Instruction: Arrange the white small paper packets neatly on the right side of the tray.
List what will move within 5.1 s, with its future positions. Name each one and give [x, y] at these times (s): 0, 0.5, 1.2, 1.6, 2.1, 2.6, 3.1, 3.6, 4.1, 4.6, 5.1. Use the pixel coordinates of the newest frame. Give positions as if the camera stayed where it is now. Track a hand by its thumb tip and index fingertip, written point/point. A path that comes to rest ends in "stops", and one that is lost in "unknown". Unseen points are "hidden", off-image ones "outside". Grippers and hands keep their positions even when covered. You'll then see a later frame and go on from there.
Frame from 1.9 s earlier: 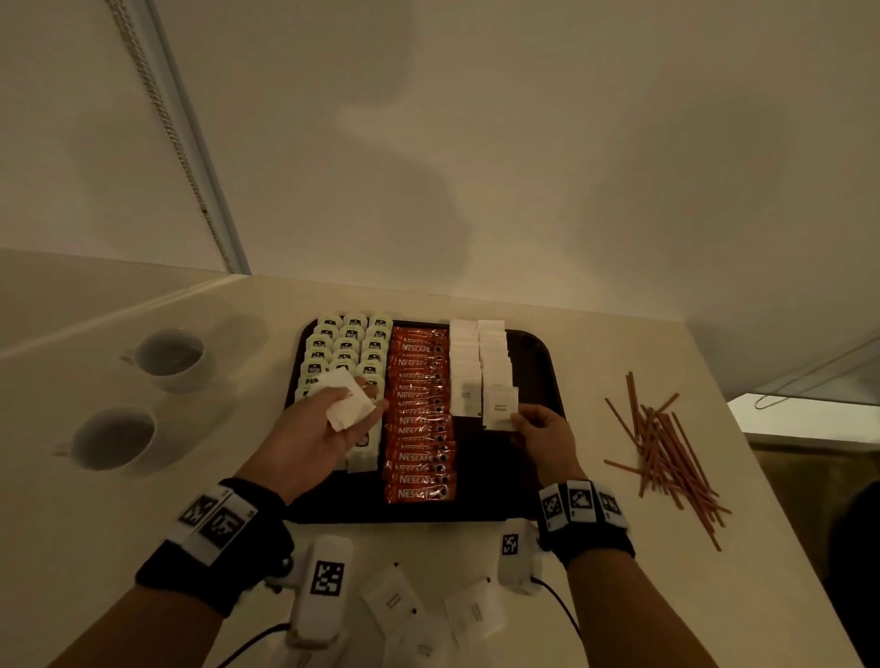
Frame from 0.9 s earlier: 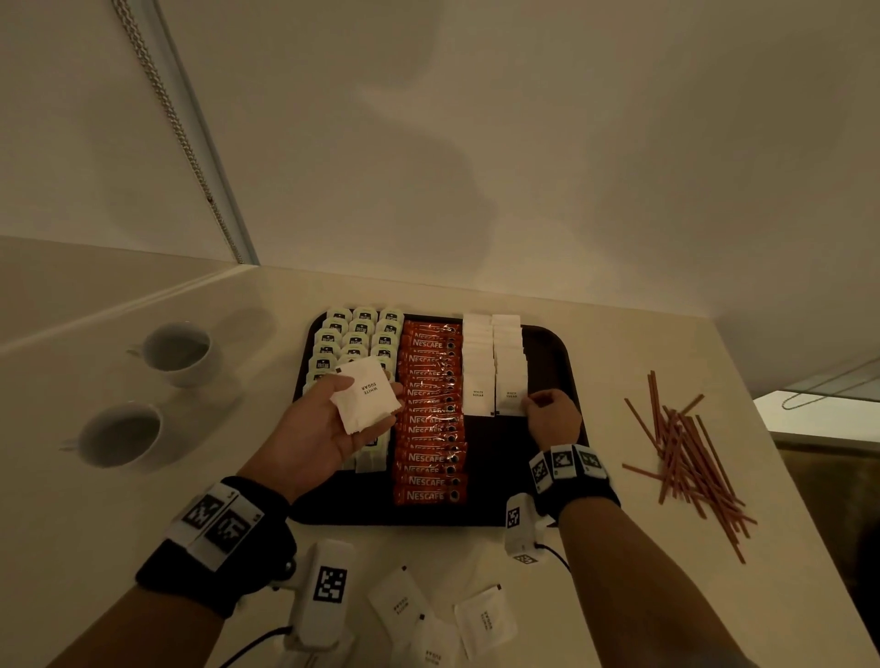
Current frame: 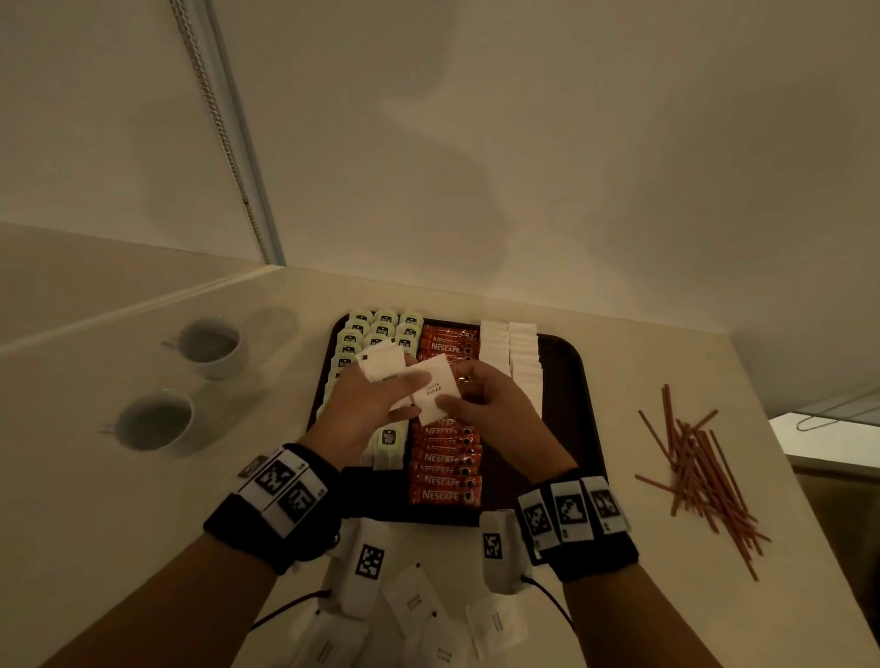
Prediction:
white sugar packet: [433, 388] [508, 395] [496, 409] [492, 407] [493, 407] [493, 407] [493, 407] [493, 407] hidden hidden hidden
white sugar packet: hidden [377, 392] [373, 395] [383, 394] [416, 390] [429, 402] [534, 413] stops
white sugar packet: [381, 365] hidden hidden hidden [371, 371] [377, 374] [370, 399] [374, 400] [422, 414] [434, 392] [512, 431]
left hand: [424, 376]/[415, 361] [377, 380]/[390, 368] [371, 381]/[384, 370] [374, 384]/[399, 374] [409, 392]/[401, 371] [401, 370]/[403, 368] [367, 389]/[374, 378] [368, 399]/[379, 377] [418, 436]/[427, 420] [421, 369]/[426, 362] [304, 458]/[320, 454]
right hand: [440, 399]/[440, 376] [521, 400]/[524, 392] [508, 412]/[512, 408] [505, 408]/[515, 405] [429, 374]/[425, 352] [442, 402]/[439, 399] [549, 422]/[548, 417] [541, 414]/[547, 420] [428, 391]/[422, 370] [446, 394]/[444, 387] [522, 435]/[527, 429]

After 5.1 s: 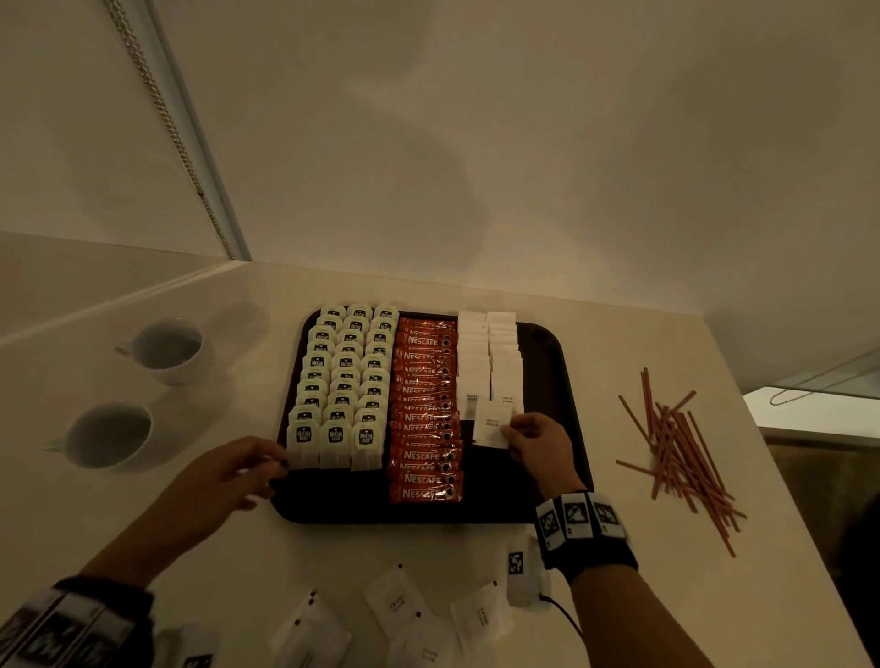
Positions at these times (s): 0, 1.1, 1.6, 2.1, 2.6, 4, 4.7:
white sugar packet: [492, 423] [474, 409] stops
bunch of white sugar packets: [410, 617] [410, 617] [393, 631] [397, 607] [425, 612] [359, 391] [369, 423]
white sugar packet: hidden hidden hidden hidden hidden [423, 398] [454, 452]
left hand: [274, 465]/[291, 460] [212, 530]/[225, 522] outside/[361, 558] [342, 657]/[358, 594] [394, 628]/[410, 577] [402, 398]/[401, 367] [383, 412]/[401, 399]
right hand: [502, 427]/[507, 420] [480, 446]/[481, 438] outside/[471, 559] [414, 654]/[442, 571] [419, 645]/[447, 578] [434, 391]/[431, 374] [474, 452]/[466, 448]

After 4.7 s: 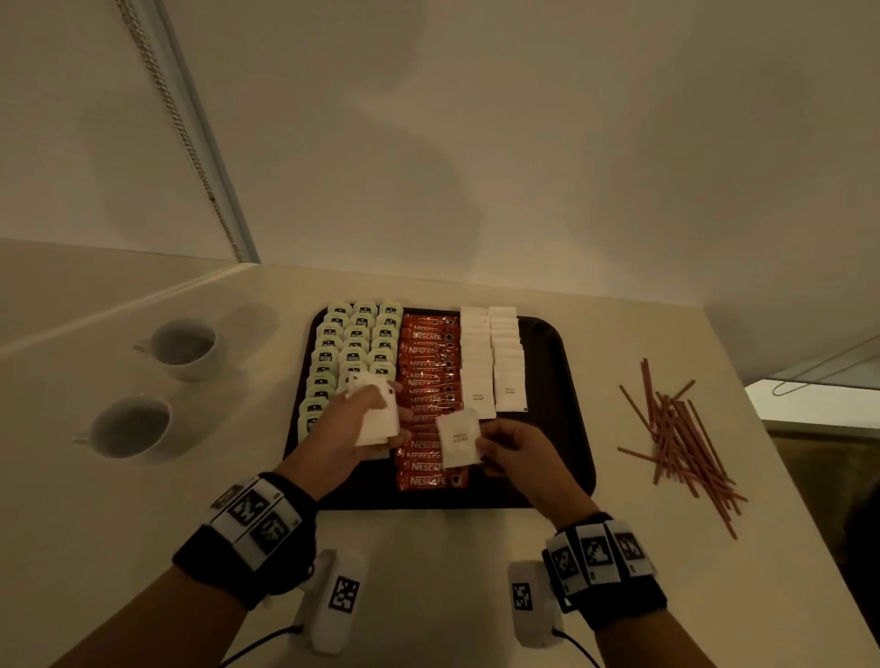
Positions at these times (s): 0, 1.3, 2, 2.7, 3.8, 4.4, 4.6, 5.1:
bunch of white sugar packets: [375, 409] [381, 393] [362, 362] [368, 379] [370, 386] [365, 371] [361, 368] [364, 387]
white sugar packet: [458, 438] [509, 396] hidden hidden hidden hidden hidden hidden
white sugar packet: hidden hidden [414, 376] [475, 377] [477, 408] stops
white sugar packet: hidden hidden hidden hidden hidden [410, 369] [412, 373] [505, 386]
left hand: [389, 399]/[406, 387] [376, 385]/[390, 369] [402, 373]/[390, 345] [383, 378]/[383, 359] [363, 376]/[369, 362] [394, 376]/[393, 360] [393, 373]/[386, 358] [362, 363]/[378, 368]
right hand: [477, 438]/[469, 435] [526, 389]/[532, 388] [426, 374]/[420, 355] [489, 384]/[487, 372] [491, 396]/[498, 396] [427, 367]/[427, 366] [424, 383]/[430, 382] [519, 387]/[513, 385]

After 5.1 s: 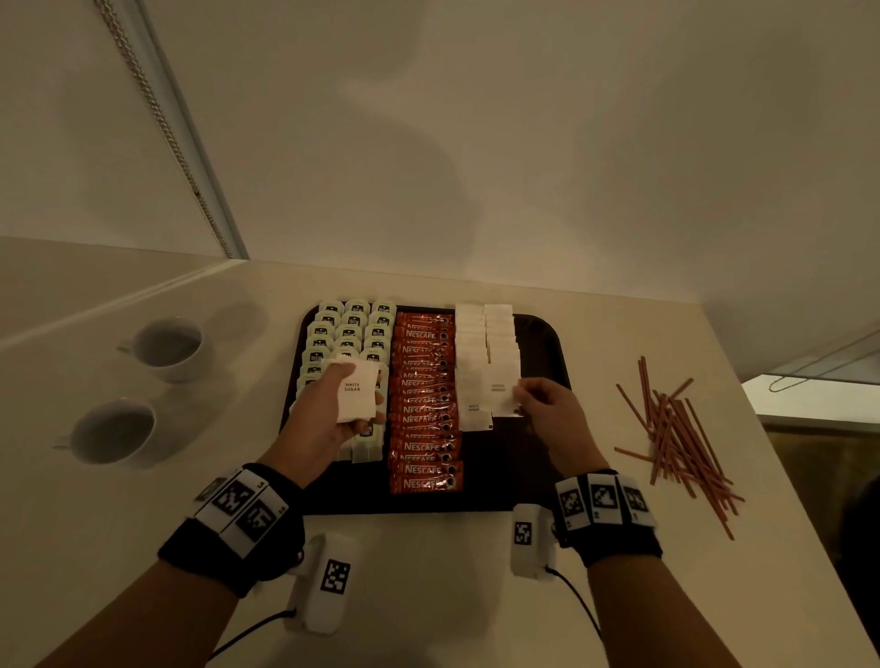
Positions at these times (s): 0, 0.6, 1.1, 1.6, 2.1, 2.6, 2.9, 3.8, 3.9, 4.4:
white sugar packet: [500, 388] [506, 408] [504, 411] [504, 411] hidden hidden hidden hidden hidden hidden
white sugar packet: hidden hidden hidden [401, 388] [493, 417] [475, 418] stops
white sugar packet: hidden hidden hidden hidden hidden hidden hidden [408, 378] [431, 375] [513, 422]
left hand: [354, 364]/[370, 370] [350, 368]/[367, 376] [358, 379]/[380, 375] [381, 375]/[380, 365] [342, 374]/[362, 367] [336, 374]/[364, 371] [342, 378]/[368, 376] [399, 398]/[392, 374] [397, 392]/[397, 379] [358, 380]/[366, 375]
right hand: [515, 388]/[509, 385] [525, 407]/[525, 403] [494, 374]/[496, 373] [408, 382]/[409, 380] [504, 415]/[507, 409] [489, 415]/[494, 410] [492, 413]/[499, 411] [422, 381]/[424, 376] [444, 381]/[445, 384] [527, 421]/[528, 414]

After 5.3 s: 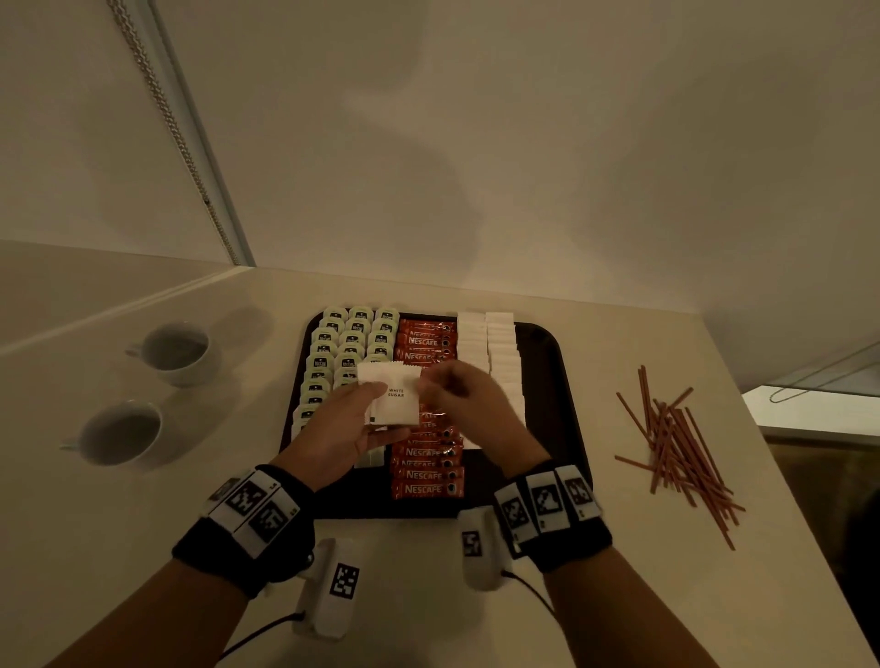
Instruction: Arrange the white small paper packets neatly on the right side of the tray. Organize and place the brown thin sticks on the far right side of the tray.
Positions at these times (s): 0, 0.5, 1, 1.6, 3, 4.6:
bunch of white sugar packets: [378, 386] [347, 394] [331, 399] [341, 400] [515, 442] [514, 445]
white sugar packet: [397, 394] [480, 386] [483, 436] stops
left hand: [384, 384]/[394, 379] [350, 378]/[368, 379] [334, 384]/[352, 386] [325, 372]/[354, 377] [173, 512]/[198, 507] unknown
right hand: [421, 381]/[426, 381] [487, 389]/[482, 374] [496, 436]/[502, 425] [490, 429]/[500, 422] [532, 440]/[533, 434] unknown

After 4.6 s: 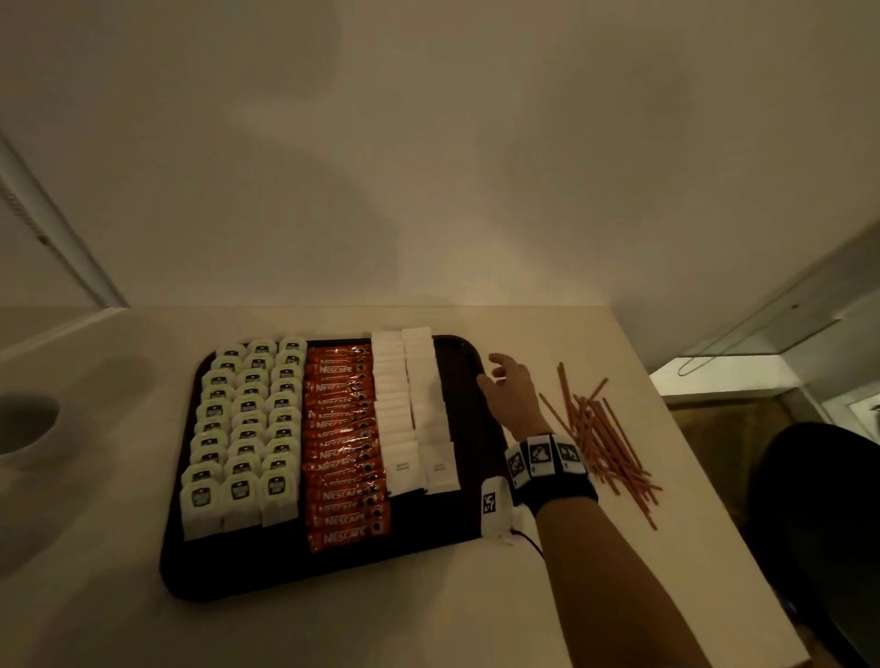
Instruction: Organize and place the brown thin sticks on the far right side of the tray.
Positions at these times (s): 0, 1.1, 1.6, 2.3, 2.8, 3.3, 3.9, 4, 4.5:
bunch of brown thin sticks: [605, 443] hidden hidden [550, 296] [344, 348] [284, 400] [318, 512] [323, 508] [326, 511]

